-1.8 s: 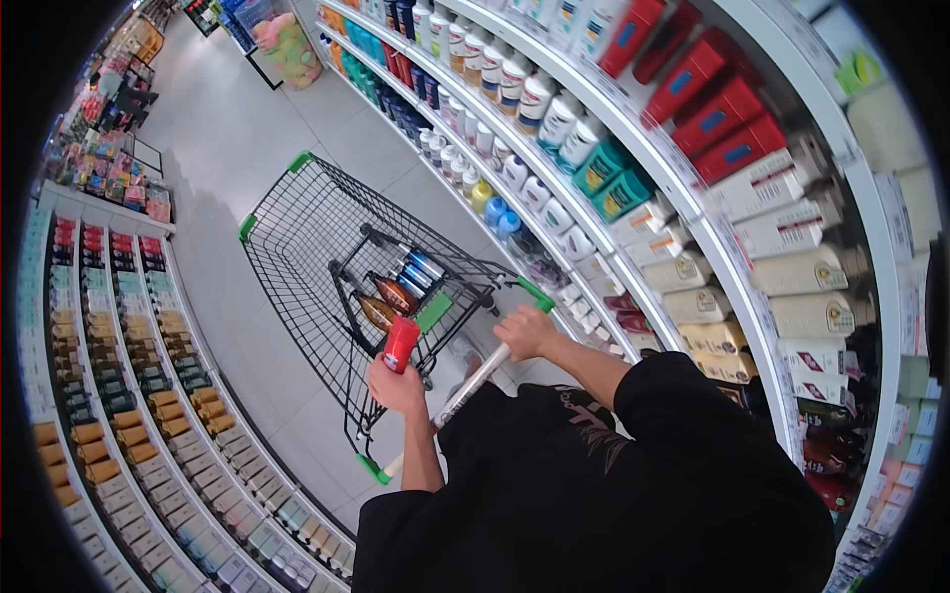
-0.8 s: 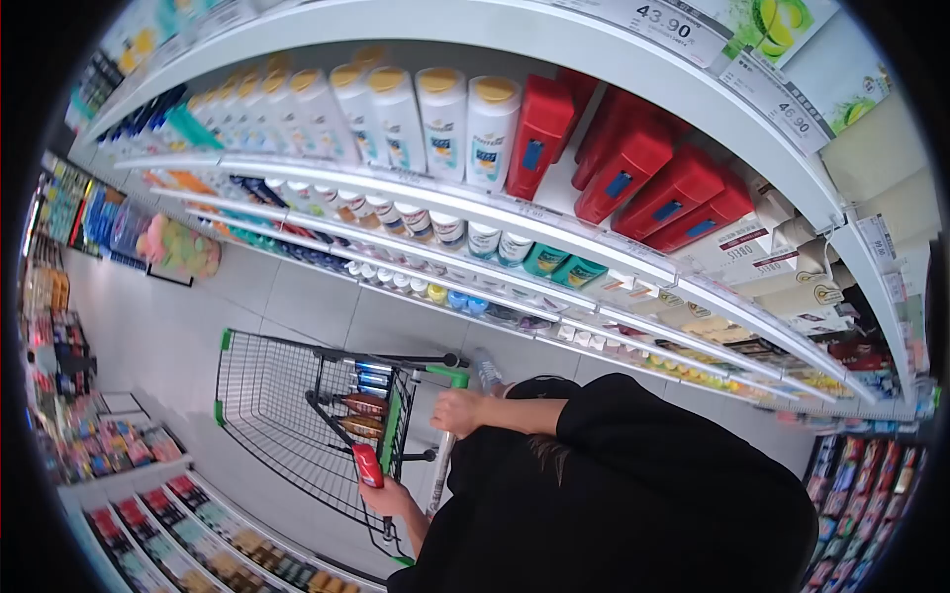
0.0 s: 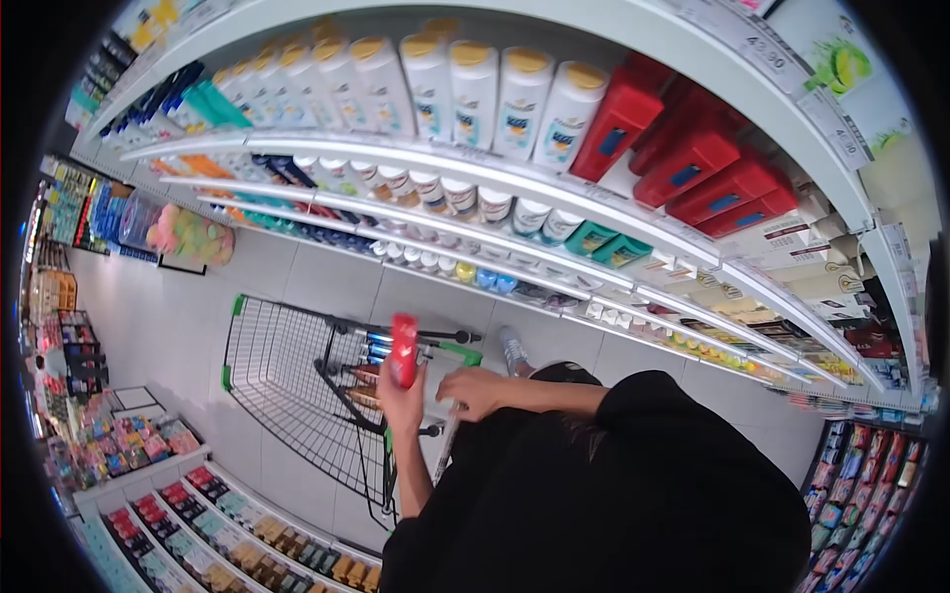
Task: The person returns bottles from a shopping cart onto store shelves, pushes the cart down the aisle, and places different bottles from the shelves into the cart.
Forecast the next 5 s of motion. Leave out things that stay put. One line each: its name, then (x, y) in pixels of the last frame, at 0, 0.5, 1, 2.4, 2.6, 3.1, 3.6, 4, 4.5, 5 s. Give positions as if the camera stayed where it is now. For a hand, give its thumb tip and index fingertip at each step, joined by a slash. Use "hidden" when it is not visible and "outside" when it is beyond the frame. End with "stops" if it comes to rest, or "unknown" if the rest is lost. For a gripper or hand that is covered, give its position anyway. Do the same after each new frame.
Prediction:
wire shopping cart with green trim: (324, 388) (324, 388) (324, 388) (325, 366) (326, 366) (324, 369) (324, 373) (320, 371) (326, 386) (337, 395)
red shampoo bottle: (402, 351) (529, 325) (570, 310) (650, 149) stops
left hand: (422, 367)/(400, 355) (526, 367)/(511, 317) (554, 324)/(564, 321) (461, 346)/(461, 335) (462, 346)/(463, 338) (461, 348)/(462, 340) (452, 362)/(447, 344) (412, 409)/(398, 391) (383, 460)/(369, 449) (399, 471)/(379, 465)
right hand: (453, 415)/(443, 401) (544, 325)/(535, 304) (598, 290)/(600, 268) (654, 150)/(686, 125) (661, 144)/(689, 117) (659, 148)/(684, 117) (646, 202)/(655, 181) (452, 370)/(432, 350) (446, 402)/(404, 386) (465, 411)/(438, 398)

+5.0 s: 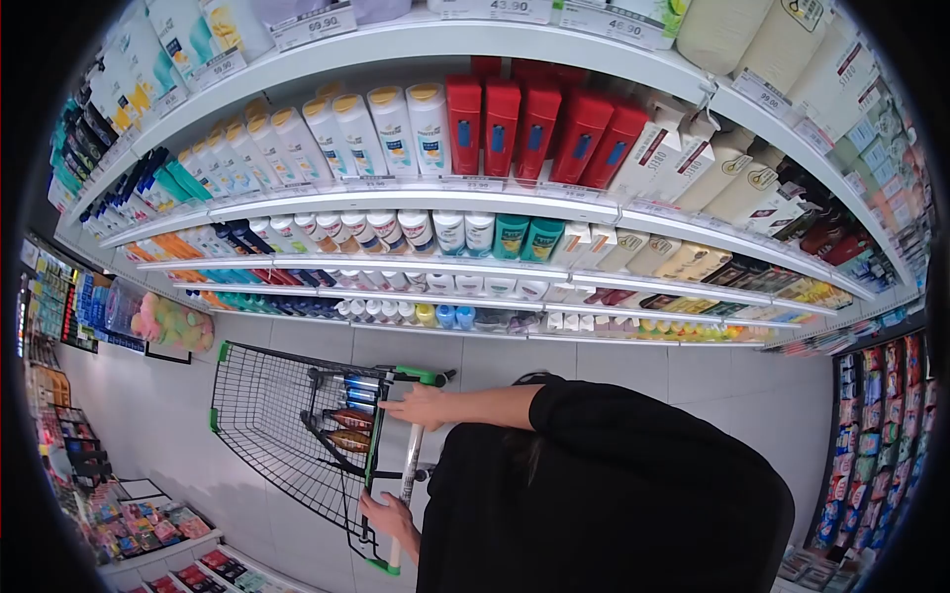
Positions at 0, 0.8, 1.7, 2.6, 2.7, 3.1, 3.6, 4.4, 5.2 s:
wire shopping cart with green trim: (309, 423) (413, 420) (494, 439) (594, 465) (601, 464) (635, 454) (683, 445) (730, 451) (743, 452)
left hand: (381, 494)/(362, 491) (499, 501)/(475, 498) (561, 507)/(541, 504) (642, 512)/(624, 512) (646, 512)/(629, 512) (679, 503)/(665, 504) (723, 488)/(713, 488) (762, 473)/(755, 476) (779, 477)/(771, 476)
right hand: (429, 422)/(402, 413) (553, 425)/(522, 424) (617, 431)/(597, 433) (693, 446)/(675, 450) (698, 446)/(681, 451) (718, 439)/(705, 444) (750, 427)/(740, 431) (784, 418)/(775, 423) (802, 426)/(790, 429)

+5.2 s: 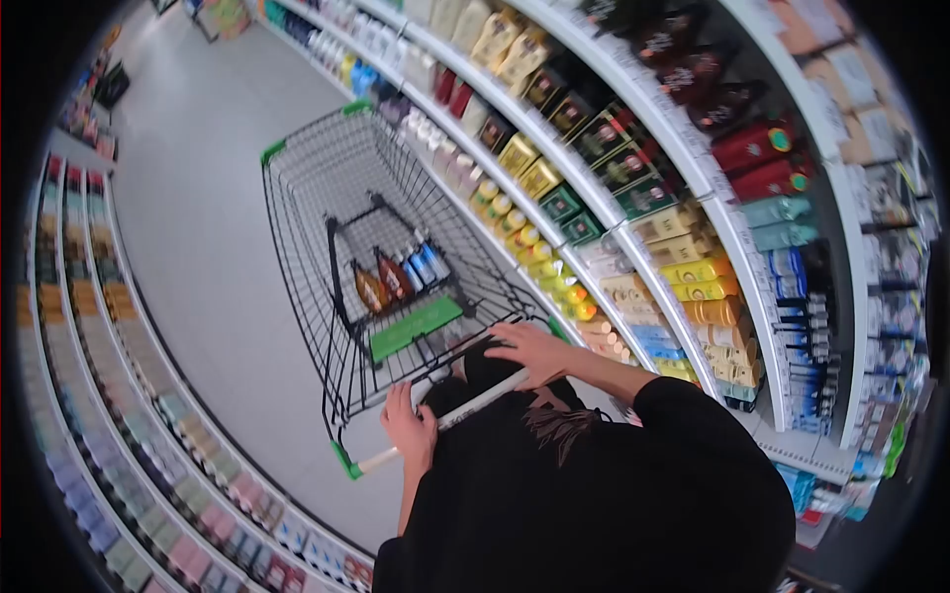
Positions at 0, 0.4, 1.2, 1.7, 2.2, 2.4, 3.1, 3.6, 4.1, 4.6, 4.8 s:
wire shopping cart with green trim: (383, 267) (401, 294) (430, 334) (425, 327) (365, 277) (336, 264) (315, 239) (315, 213) (313, 173) stops
amber pump bottle: (370, 288) (370, 288) (389, 300) (382, 299) (347, 278) (351, 343) (379, 383) (396, 351) (511, 172) (606, 70) (642, 42)
left hand: (418, 409)/(405, 388) (400, 380)/(390, 358) (394, 316)/(375, 321) (398, 316)/(378, 322) (394, 308)/(350, 292) (422, 360)/(356, 332) (445, 404)/(387, 348) (431, 390)/(370, 339) (511, 255)/(444, 202) (582, 137)/(537, 85) (607, 103)/(588, 40)
right hand: (520, 388)/(491, 354) (495, 265)/(498, 227) (477, 258)/(474, 256) (478, 260)/(475, 257) (445, 240)/(435, 213) (451, 299)/(440, 279) (444, 307)/(456, 312) (434, 260)/(445, 268) (524, 159)/(508, 157) (590, 124)/(580, 93) (624, 87)/(637, 58)

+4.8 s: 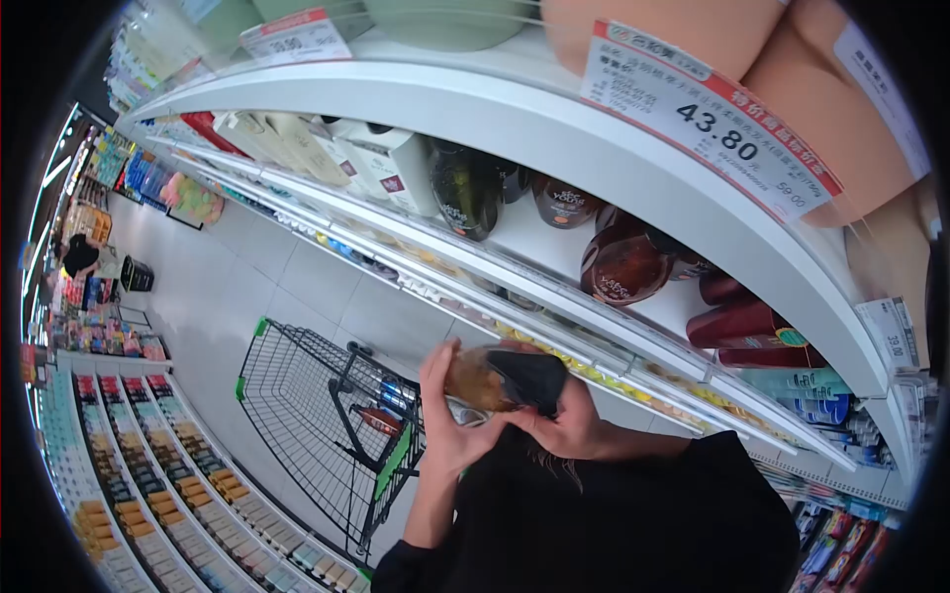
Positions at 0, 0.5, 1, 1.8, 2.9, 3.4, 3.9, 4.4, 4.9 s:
wire shopping cart with green trim: (330, 423) (330, 423) (330, 423) (330, 423) (330, 423) (337, 426) (351, 439) (381, 472) (402, 473)
amber pump bottle: (487, 381) (525, 273) (536, 248) (542, 233) stops
left hand: (509, 403)/(442, 345) (547, 301)/(473, 226) (547, 286)/(498, 224) (554, 269)/(509, 210) (403, 390)/(383, 373) (405, 497)/(393, 492) (436, 501)/(418, 491) (472, 530)/(450, 520) (500, 554)/(478, 543)
right hand: (508, 413)/(514, 343) (533, 336)/(566, 278) (538, 325)/(586, 255) (541, 309)/(579, 231) (532, 378)/(519, 353) (513, 435)/(495, 414) (492, 510)/(470, 487) (522, 542)/(510, 523) (511, 520)/(495, 503)

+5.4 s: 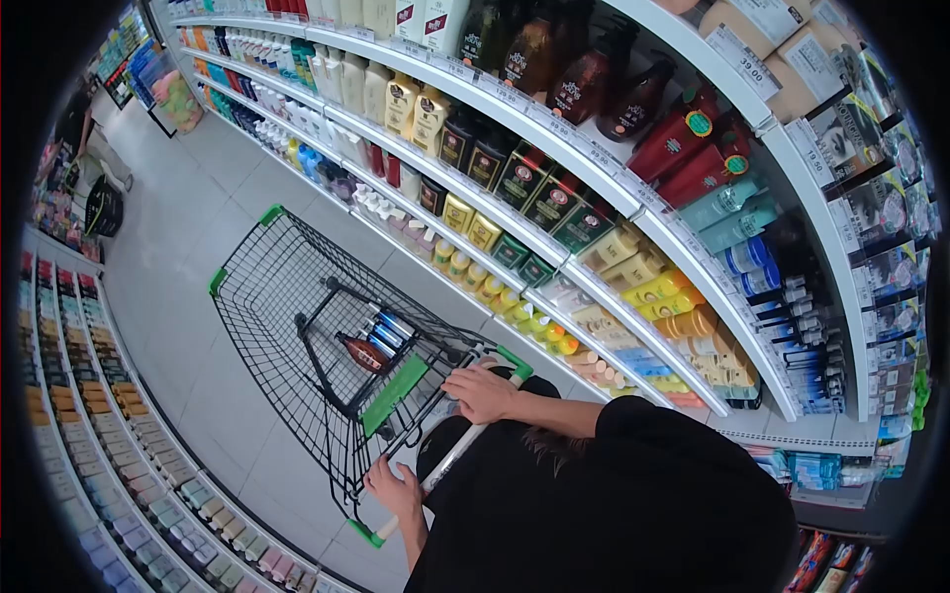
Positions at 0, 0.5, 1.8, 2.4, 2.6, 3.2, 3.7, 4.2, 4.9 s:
wire shopping cart with green trim: (338, 344) (346, 344) (384, 373) (353, 365) (320, 346) (285, 320) (282, 331) (271, 314) (271, 314)
reddish-brown pump bottle: (364, 353) (364, 353) (362, 351) (313, 329) (267, 342) (354, 518) (433, 478) (550, 338) (628, 131)
left hand: (399, 465)/(385, 456) (421, 469)/(400, 456) (386, 352)/(368, 373) (351, 350)/(322, 348) (328, 357)/(280, 353) (420, 471)/(349, 466) (449, 457)/(359, 438) (500, 420)/(442, 361) (582, 243)/(533, 188)
right hand: (462, 407)/(445, 390) (478, 400)/(457, 385) (479, 382)/(468, 380) (444, 361)/(421, 353) (427, 361)/(405, 350) (403, 368)/(398, 357) (418, 359)/(405, 342) (571, 318)/(516, 312) (644, 202)/(603, 187)

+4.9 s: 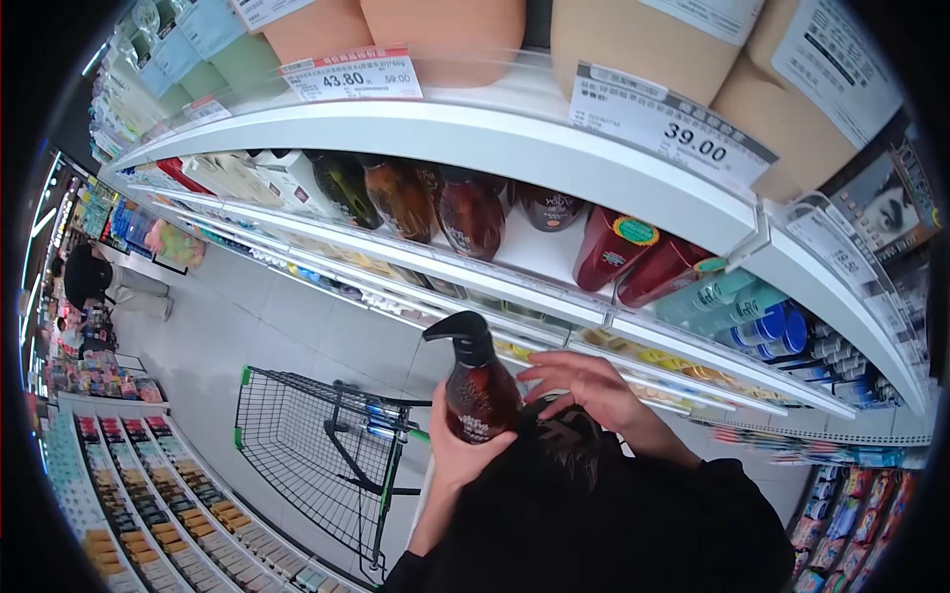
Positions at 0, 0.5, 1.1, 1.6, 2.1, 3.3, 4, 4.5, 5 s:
reddish-brown pump bottle: (479, 394) (508, 326) (531, 267) (537, 260) (539, 253) (540, 246) stops
left hand: (517, 435)/(460, 374) (533, 357)/(465, 297) (548, 298)/(487, 234) (557, 290)/(509, 236) (555, 290)/(509, 234) (546, 266)/(520, 207) (546, 262)/(525, 209) (538, 283)/(527, 228) (394, 416)/(381, 411)
right hand: (573, 385)/(530, 357) (535, 369)/(547, 302) (543, 347)/(582, 264) (547, 338)/(590, 264) (545, 335)/(587, 263) (542, 318)/(560, 250) (543, 322)/(551, 260) (532, 334)/(532, 284) (515, 377)/(501, 335)

